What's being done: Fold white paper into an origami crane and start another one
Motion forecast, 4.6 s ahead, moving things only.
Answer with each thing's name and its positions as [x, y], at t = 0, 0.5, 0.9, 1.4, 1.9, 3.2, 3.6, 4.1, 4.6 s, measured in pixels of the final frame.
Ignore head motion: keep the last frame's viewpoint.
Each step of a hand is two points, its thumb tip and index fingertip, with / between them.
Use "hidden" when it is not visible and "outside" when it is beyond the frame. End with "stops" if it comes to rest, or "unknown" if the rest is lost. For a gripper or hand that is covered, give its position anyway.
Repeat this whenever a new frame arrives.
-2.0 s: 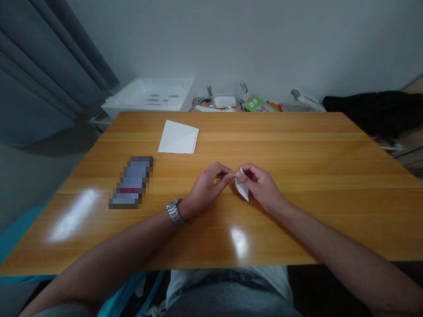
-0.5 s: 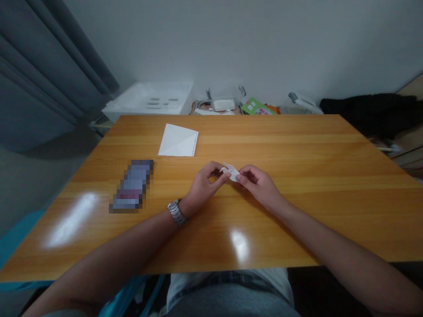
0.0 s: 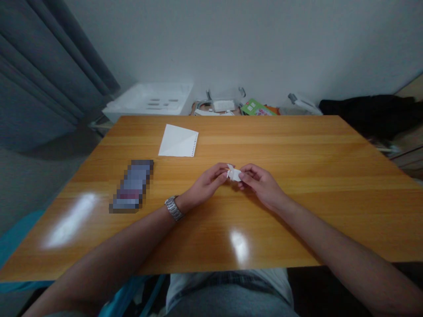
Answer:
left hand: [229, 175]/[234, 170] [229, 173]/[226, 177] [226, 172]/[225, 176] [224, 170]/[223, 176] [224, 170]/[222, 176] [223, 170]/[221, 175] [223, 169]/[221, 175] [223, 169]/[221, 175] [222, 167]/[219, 170]

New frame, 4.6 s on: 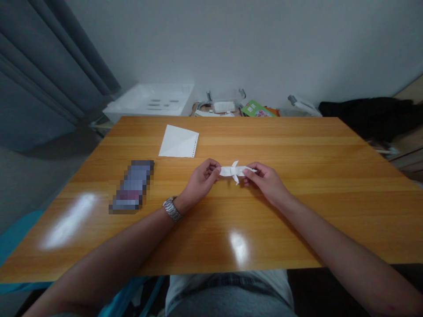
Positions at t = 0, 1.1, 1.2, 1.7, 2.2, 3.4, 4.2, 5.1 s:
white origami crane: [235, 172] [236, 180] [239, 177] [237, 175] [234, 174] [236, 173] [264, 151] [264, 150]
left hand: [223, 168]/[220, 170] [219, 165]/[221, 165] [220, 166]/[222, 167] [230, 174]/[228, 176] [228, 172]/[226, 177] [226, 170]/[224, 176] [220, 171]/[218, 176] [220, 173]/[218, 177]
right hand: [244, 171]/[245, 174] [242, 176]/[243, 176] [244, 172]/[245, 174] [244, 171]/[245, 176] [242, 172]/[244, 177] [244, 170]/[245, 175] [272, 151]/[272, 153] [272, 151]/[273, 152]

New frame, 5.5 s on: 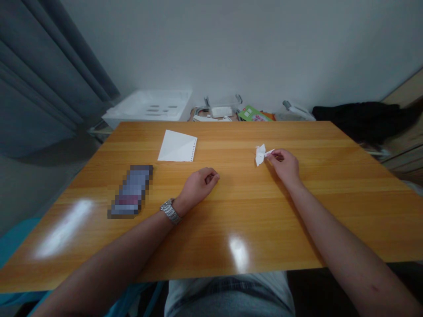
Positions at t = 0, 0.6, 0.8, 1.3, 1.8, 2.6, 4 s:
left hand: [219, 177]/[217, 181] [219, 177]/[216, 181] [218, 176]/[216, 181] [218, 177]/[217, 181] [219, 179]/[218, 182] [219, 177]/[219, 180] [192, 162]/[187, 157]
right hand: [268, 155]/[270, 156] [271, 154]/[274, 155] [272, 150]/[278, 151] [272, 155]/[272, 156] [236, 187]/[228, 173] stops

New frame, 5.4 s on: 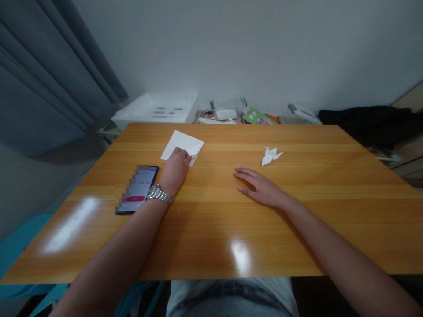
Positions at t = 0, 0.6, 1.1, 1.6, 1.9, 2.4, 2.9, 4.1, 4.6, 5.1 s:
white perforated paper sheet: [183, 146] [183, 143] [226, 160] [229, 167] [231, 172] [231, 179] [230, 180] [230, 183] stops
left hand: [190, 156]/[190, 161] [187, 151]/[188, 155] [215, 170]/[217, 170] [221, 187]/[222, 187] [225, 193]/[224, 193] [219, 179]/[224, 168] [230, 189]/[226, 170] [230, 188]/[228, 170] [230, 189]/[225, 169] [234, 208]/[235, 179]
right hand: [240, 189]/[233, 176] [240, 189]/[234, 176] [241, 186]/[235, 177] [252, 173]/[251, 178] [246, 178]/[240, 171] [241, 186]/[235, 173] [238, 189]/[235, 176] [231, 191]/[230, 171] [238, 187]/[239, 168] [238, 187]/[238, 168]

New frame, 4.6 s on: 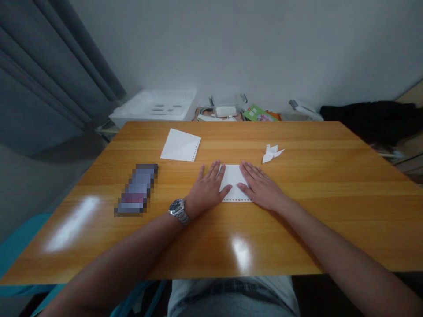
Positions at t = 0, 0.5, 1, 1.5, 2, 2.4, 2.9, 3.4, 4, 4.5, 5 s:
left hand: [231, 187]/[225, 167] [234, 206]/[235, 177] [233, 201]/[235, 176] [233, 202]/[235, 179] [228, 193]/[231, 183] [227, 193]/[229, 184] [224, 187]/[227, 185] [225, 179]/[223, 177] [224, 176]/[226, 170] stops
right hand: [239, 185]/[240, 166] [239, 185]/[239, 166] [244, 203]/[237, 174] [244, 196]/[238, 182] [246, 193]/[241, 188] [248, 189]/[242, 187] [248, 189]/[242, 187] [247, 178]/[248, 183] [244, 175]/[244, 164] stops

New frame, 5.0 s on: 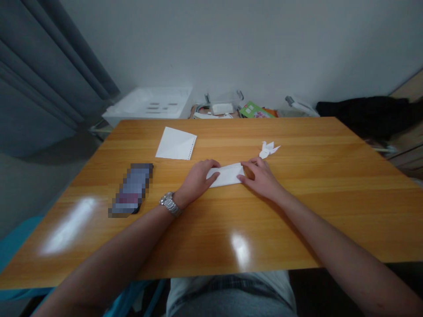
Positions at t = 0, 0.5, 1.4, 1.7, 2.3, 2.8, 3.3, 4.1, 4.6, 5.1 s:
white perforated paper sheet: [226, 174] [228, 174] [228, 203] [230, 205] [231, 206] [231, 208] [231, 210] [228, 201] [229, 199] [226, 196]
left hand: [218, 173]/[220, 169] [219, 172]/[219, 168] [232, 181]/[229, 183] [234, 183]/[230, 184] [234, 184]/[231, 185] [233, 183]/[231, 187] [234, 182]/[230, 185] [227, 174]/[224, 177] [226, 173]/[223, 175] [223, 170]/[220, 173]
right hand: [239, 176]/[239, 164] [243, 168]/[243, 169] [236, 179]/[235, 183] [236, 179]/[236, 183] [236, 179]/[236, 183] [235, 180]/[236, 184] [234, 181]/[236, 185] [236, 176]/[235, 181] [238, 174]/[236, 178] [241, 173]/[236, 178]

